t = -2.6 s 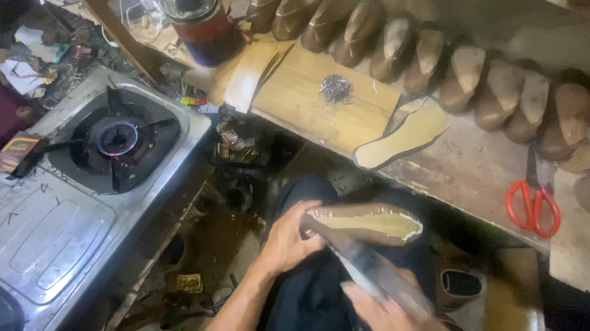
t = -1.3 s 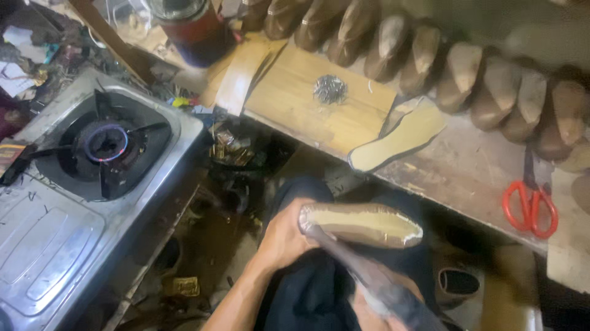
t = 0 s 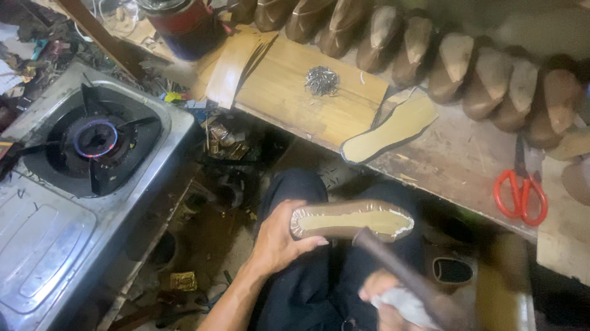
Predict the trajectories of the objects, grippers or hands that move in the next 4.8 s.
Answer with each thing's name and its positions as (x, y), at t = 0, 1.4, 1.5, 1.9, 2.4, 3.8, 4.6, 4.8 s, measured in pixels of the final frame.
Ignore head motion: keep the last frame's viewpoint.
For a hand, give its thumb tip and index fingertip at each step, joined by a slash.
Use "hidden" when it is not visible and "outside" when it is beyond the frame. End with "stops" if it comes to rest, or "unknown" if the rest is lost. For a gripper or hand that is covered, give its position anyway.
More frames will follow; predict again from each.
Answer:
brown shoe on a last with tacked sole: (352, 222) (354, 224) (350, 224) (349, 227) (345, 225) (343, 236) (352, 283) (352, 247)
hammer with white handle: (410, 296) (467, 322) (393, 263) (397, 261) (407, 268) (439, 279) (467, 189) (474, 193)
left hand: (320, 243)/(302, 204) (334, 236)/(336, 216) (332, 235)/(335, 216) (332, 235)/(337, 212) (334, 249)/(338, 211) (341, 268)/(340, 225) (338, 314)/(342, 268) (339, 281)/(338, 236)
right hand: (357, 279)/(356, 266) (420, 304)/(426, 294) (401, 284)/(406, 268) (398, 276)/(405, 250) (407, 288)/(413, 273) (437, 294)/(442, 290) (469, 214)/(486, 185) (427, 261)/(432, 241)

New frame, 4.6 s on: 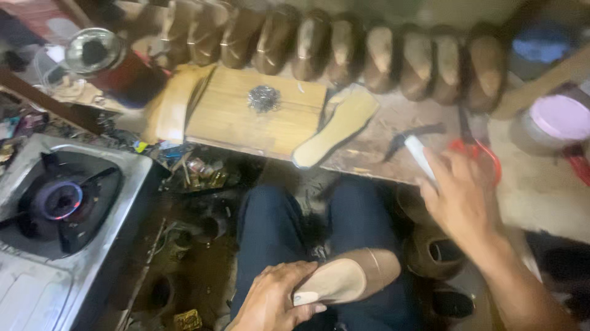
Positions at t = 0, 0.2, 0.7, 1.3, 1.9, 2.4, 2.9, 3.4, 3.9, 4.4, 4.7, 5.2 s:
brown shoe on a last with tacked sole: (343, 278) (334, 242) (318, 235) (318, 235) (321, 237) (306, 214) (323, 231) (317, 231) (317, 234) (322, 233) (317, 234) (281, 241)
tan cardboard strip: hidden hidden hidden (171, 94) (312, 251) (369, 224) (326, 231) (314, 231) (312, 231) (319, 231) (316, 232) (289, 249)
left hand: (316, 308)/(313, 263) (306, 275)/(300, 232) (215, 167)/(208, 160) (176, 112)/(176, 118) (262, 264)/(265, 240) (280, 249)/(274, 216) (266, 220)/(278, 215) (270, 228)/(278, 217) (278, 232)/(278, 218) (277, 233)/(277, 219) (275, 233)/(275, 219) (238, 255)/(239, 236)
right hand: (418, 182)/(425, 151) (389, 236)/(389, 216) (344, 276)/(343, 262) (343, 271)/(342, 258) (355, 269)/(358, 243) (416, 226)/(412, 221) (381, 226)/(379, 223) (353, 223)/(352, 220) (356, 217)/(359, 207) (426, 199)/(434, 192) outside/(352, 321) outside/(350, 318)

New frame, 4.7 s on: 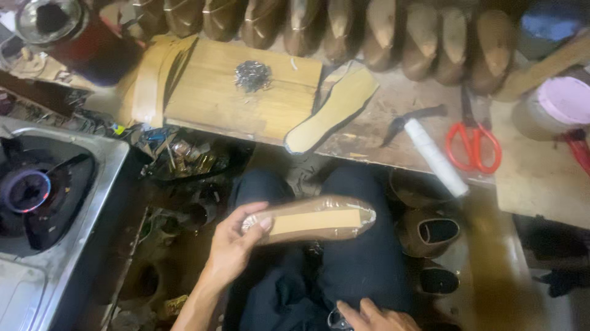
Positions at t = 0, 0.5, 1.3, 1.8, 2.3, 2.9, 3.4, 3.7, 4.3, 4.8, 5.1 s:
brown shoe on a last with tacked sole: (310, 220) (274, 228) (254, 259) (271, 273) (292, 251) (313, 220) (312, 215) (312, 201) stops
hammer with white handle: (430, 150) (430, 150) (430, 150) (430, 150) (430, 150) (430, 150) (430, 150) (414, 128) (405, 274) (358, 226) (444, 256)
tan cardboard strip: (312, 221) (283, 240) (285, 292) (310, 306) (310, 279) (308, 222) (306, 215) (309, 200) (312, 200) (305, 204) (310, 200)
pincers with white handles: (339, 319) outside (365, 303) (373, 301) (376, 276) (346, 141) (331, 106) (349, 121) stops
left hand: (268, 223)/(268, 207) (228, 248)/(229, 227) (222, 302)/(214, 282) (257, 310)/(244, 294) (252, 282)/(254, 259) (262, 222)/(264, 208) (260, 219)/(261, 205) (266, 204)/(266, 194) (271, 204)/(268, 193) stops
right hand: (358, 324)/(346, 306) outside/(344, 303) (370, 327)/(363, 318) (371, 314)/(350, 294) (375, 289)/(361, 268) (351, 153)/(354, 150) (325, 112)/(334, 98) (396, 138)/(408, 116) (371, 276)/(363, 239) (356, 243)/(355, 221) (420, 267)/(402, 257)

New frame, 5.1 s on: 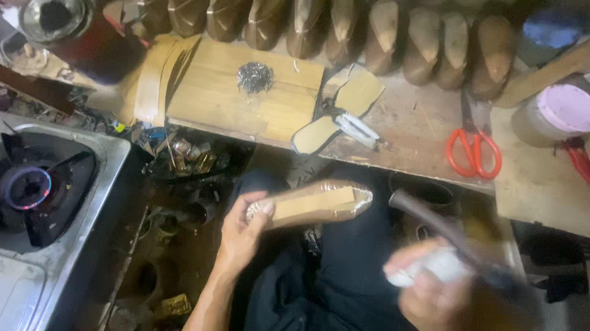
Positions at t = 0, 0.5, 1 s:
hammer with white handle: (442, 262) (379, 223) (315, 252)
left hand: (269, 210)/(267, 199) (268, 212)/(266, 200) (250, 205)/(265, 198)
right hand: (418, 273)/(400, 262) (374, 245)/(375, 231) (302, 261)/(306, 231)

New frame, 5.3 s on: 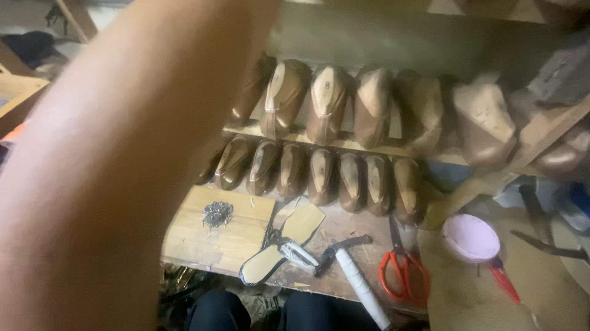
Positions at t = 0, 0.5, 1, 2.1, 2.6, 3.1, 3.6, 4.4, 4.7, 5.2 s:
wooden shoe last: hidden hidden hidden outside outside outside (28, 330) outside outside outside
brown leather shoe upper: hidden hidden hidden outside outside outside outside outside outside (148, 322)

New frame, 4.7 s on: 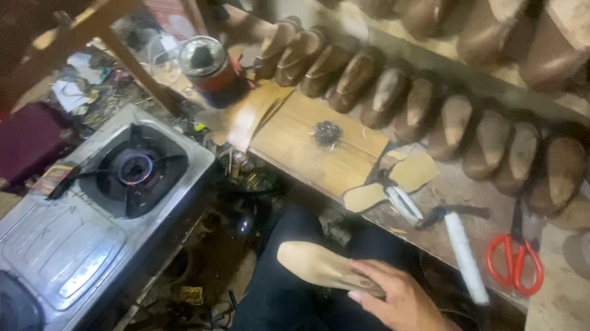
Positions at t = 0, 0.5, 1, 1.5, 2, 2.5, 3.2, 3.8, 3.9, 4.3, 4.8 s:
wooden shoe last: (327, 268) (344, 268) (341, 275) (353, 286) (350, 287) (342, 282) (344, 276) (345, 292) (341, 299) (333, 309) (333, 307)
brown leather shoe upper: (133, 108) (274, 223) (313, 283) (329, 280) (330, 283) (325, 276) (328, 271) (326, 283) (325, 289) (319, 295) (319, 295)
left hand: (122, 78)/(79, 53) (324, 268)/(302, 262) (265, 264)/(272, 251) (276, 266)/(281, 270) (282, 265)/(282, 267) (276, 256)/(275, 259) (280, 250)/(278, 256) (269, 260)/(267, 265) (265, 267)/(263, 272) (258, 279)/(257, 282) (260, 271)/(261, 270)
right hand: (357, 295)/(354, 261) (344, 304)/(359, 255) (377, 317)/(376, 297) (391, 315)/(392, 286) (392, 312)/(395, 286) (384, 305)/(390, 283) (383, 301)/(388, 280) (388, 322)/(392, 296) (388, 327)/(397, 294) outside/(385, 310) outside/(382, 319)

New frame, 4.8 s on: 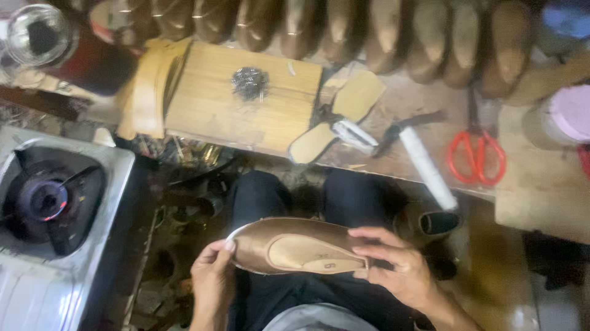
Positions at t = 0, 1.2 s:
wooden shoe last: (309, 254) (298, 268)
brown leather shoe upper: (295, 246) (286, 258)
left hand: (229, 244)/(231, 243) (221, 259)/(223, 259)
right hand: (359, 277)/(354, 251) (347, 279)/(342, 256)

